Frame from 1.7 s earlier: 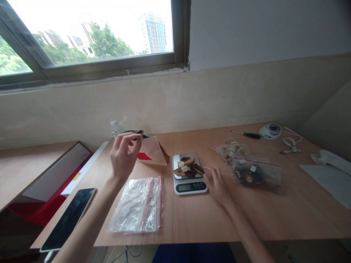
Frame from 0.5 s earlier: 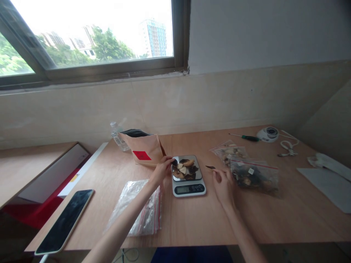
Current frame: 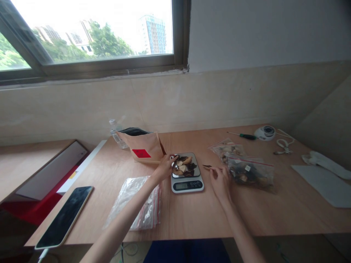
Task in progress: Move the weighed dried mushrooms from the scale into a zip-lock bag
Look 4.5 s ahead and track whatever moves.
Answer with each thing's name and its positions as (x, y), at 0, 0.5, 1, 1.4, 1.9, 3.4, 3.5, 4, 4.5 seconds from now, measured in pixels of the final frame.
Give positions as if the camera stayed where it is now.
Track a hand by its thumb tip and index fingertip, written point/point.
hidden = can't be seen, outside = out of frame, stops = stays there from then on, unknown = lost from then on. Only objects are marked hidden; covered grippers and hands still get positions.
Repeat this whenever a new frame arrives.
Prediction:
clear zip-lock bag with red seal: (140, 207) (140, 207) (140, 207) (130, 206) (118, 211) (132, 209) (132, 207) (142, 203) (137, 213)
bunch of dried mushrooms: (185, 167) (185, 167) (185, 167) (185, 167) (185, 167) (185, 167) (184, 166) (184, 164) (177, 168)
left hand: (171, 165)/(180, 157) (147, 179)/(154, 176) (150, 202)/(145, 198) (153, 203)/(149, 200) (149, 202)/(149, 207) (153, 188)/(156, 190) (152, 188)/(155, 190) (158, 187)/(161, 190) (156, 190)/(160, 192)
right hand: (212, 170)/(209, 169) (212, 171)/(210, 170) (213, 172)/(211, 171) (218, 174)/(216, 170) (177, 197)/(173, 191) (192, 170)/(192, 165) (191, 169)/(192, 167) (192, 166)/(195, 166) (181, 172)/(176, 171)

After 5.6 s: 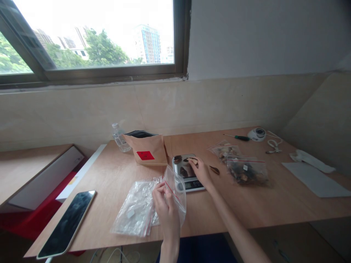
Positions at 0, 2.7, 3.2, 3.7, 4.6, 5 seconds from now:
clear zip-lock bag with red seal: (174, 194) hidden hidden (171, 195) (174, 193) (182, 197)
bunch of dried mushrooms: (186, 167) (171, 180) (170, 184) (168, 188) (171, 187) (183, 199)
right hand: (190, 160)/(188, 159) (174, 174)/(168, 166) (179, 162)/(175, 158) (175, 167)/(174, 166) (180, 185)/(180, 174) (186, 185)/(183, 185)

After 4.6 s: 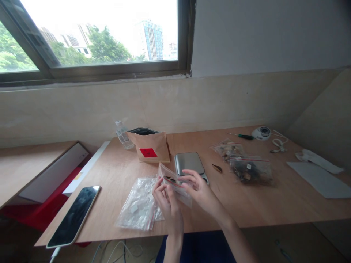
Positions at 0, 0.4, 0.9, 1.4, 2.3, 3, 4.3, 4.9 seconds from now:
clear zip-lock bag with red seal: (177, 190) (184, 194) (182, 200) (182, 201) (189, 202) (190, 198) stops
bunch of dried mushrooms: (173, 183) (185, 196) (181, 205) (181, 204) (188, 205) (189, 200) stops
left hand: (168, 187)/(169, 186) (169, 185)/(162, 176) (164, 187)/(166, 197) (163, 185)/(168, 192) (172, 190)/(173, 189) (172, 188)/(171, 188) (176, 190)/(176, 189) (175, 190)/(175, 193)
right hand: (182, 182)/(182, 172) (189, 182)/(185, 182) (192, 185)/(189, 178) (197, 185)/(191, 186) (208, 187)/(205, 187) (214, 187)/(212, 185) (210, 188)/(208, 188) (211, 187)/(210, 187)

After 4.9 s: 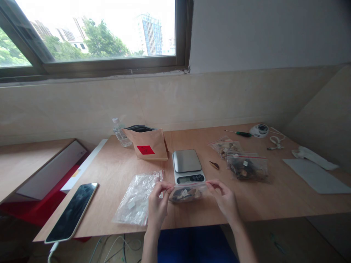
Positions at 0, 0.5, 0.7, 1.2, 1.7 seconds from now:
left hand: (172, 186)/(172, 189) (175, 187)/(176, 187) (175, 187)/(176, 188) (175, 187)/(176, 189) (180, 188)/(180, 188)
right hand: (208, 184)/(207, 184) (204, 186)/(203, 183) (204, 186)/(203, 185) (205, 184)/(205, 186) (201, 187)/(200, 187)

